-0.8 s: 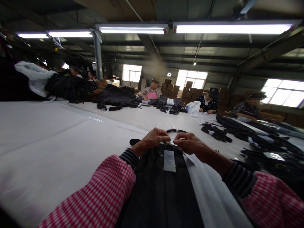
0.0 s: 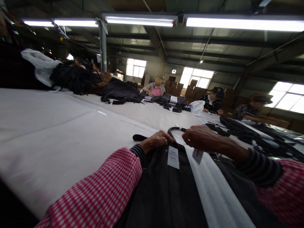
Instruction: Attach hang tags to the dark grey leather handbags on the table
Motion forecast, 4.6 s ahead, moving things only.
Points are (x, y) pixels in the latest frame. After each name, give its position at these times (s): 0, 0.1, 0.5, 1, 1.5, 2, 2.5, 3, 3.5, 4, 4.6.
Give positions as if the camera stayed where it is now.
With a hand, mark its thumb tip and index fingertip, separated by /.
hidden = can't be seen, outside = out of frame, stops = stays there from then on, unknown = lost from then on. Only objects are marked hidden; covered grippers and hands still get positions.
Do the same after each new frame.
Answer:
hang tag in clear plastic sleeve: (198, 155) (203, 155) (191, 155) (189, 157) (191, 155) (189, 152) (185, 150) (183, 150) (179, 152) (175, 135) (169, 135)
right hand: (190, 139)/(190, 144) (191, 139)/(191, 143) (177, 139)/(177, 142) (175, 138)/(170, 135) (175, 139)/(174, 140) (172, 137)/(168, 137) (169, 137)/(170, 139) (178, 140)/(173, 139) (181, 150)/(178, 140) (177, 133)/(174, 122) (169, 132)/(167, 126)

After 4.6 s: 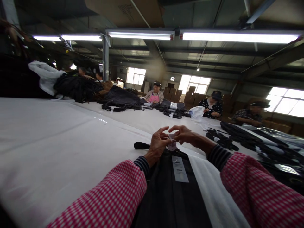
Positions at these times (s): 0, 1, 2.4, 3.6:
dark grey leather handbag with white band: (214, 198) (214, 198) (239, 219) hidden
hang tag in clear plastic sleeve: (172, 142) (171, 150) (170, 168) (197, 180)
left hand: (175, 141)/(169, 128) (171, 142)/(168, 126) (163, 160)/(159, 153) unknown
right hand: (172, 139)/(168, 133) (169, 140)/(168, 142) (221, 174)/(217, 173) unknown

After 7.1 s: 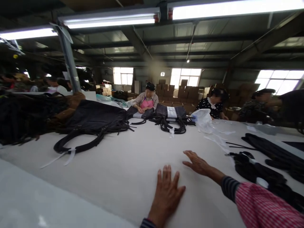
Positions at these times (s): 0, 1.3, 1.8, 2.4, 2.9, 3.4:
stack of dark grey leather handbags with white bands: (171, 113) (170, 113) (171, 120) (175, 134) (183, 145) (219, 213)
right hand: (184, 162)/(183, 152) (173, 136)/(172, 133) (172, 164)/(168, 160) (167, 203)/(168, 176) outside/(170, 218) unknown

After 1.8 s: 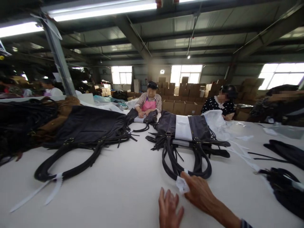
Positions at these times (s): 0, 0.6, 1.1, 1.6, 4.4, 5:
stack of dark grey leather handbags with white bands: (183, 129) (195, 153) (223, 183) hidden hidden hidden
left hand: (165, 192)/(163, 189) (186, 206)/(175, 191) outside unknown
right hand: (191, 191)/(184, 183) outside/(195, 224) outside unknown

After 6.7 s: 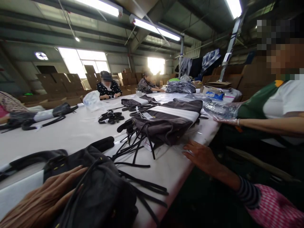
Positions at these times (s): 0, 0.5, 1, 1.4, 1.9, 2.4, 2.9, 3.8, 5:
white paper hang tag: hidden hidden hidden (170, 165) (128, 179) (11, 217) (15, 207) hidden outside
right hand: (185, 150)/(184, 150) (172, 151)/(163, 148) (170, 162)/(172, 166) (173, 160)/(171, 163) unknown

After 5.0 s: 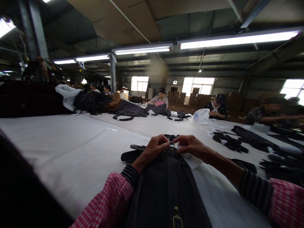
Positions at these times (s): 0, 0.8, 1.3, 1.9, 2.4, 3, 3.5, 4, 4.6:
white paper hang tag: (192, 161) (173, 152) (180, 157) (173, 163) (182, 154) (180, 148) hidden hidden hidden
left hand: (171, 144)/(169, 145) (172, 149)/(171, 149) (173, 152)/(172, 152) (173, 150)/(172, 151) (171, 146)/(173, 148) (170, 142)/(171, 145) (170, 143)/(169, 147) stops
right hand: (176, 152)/(172, 144) (175, 156)/(172, 156) (176, 154)/(175, 156) (176, 162)/(177, 165) (176, 148)/(175, 148) (175, 142)/(171, 141) (169, 141)/(170, 143) (167, 144)/(168, 145) (166, 141)/(169, 144)

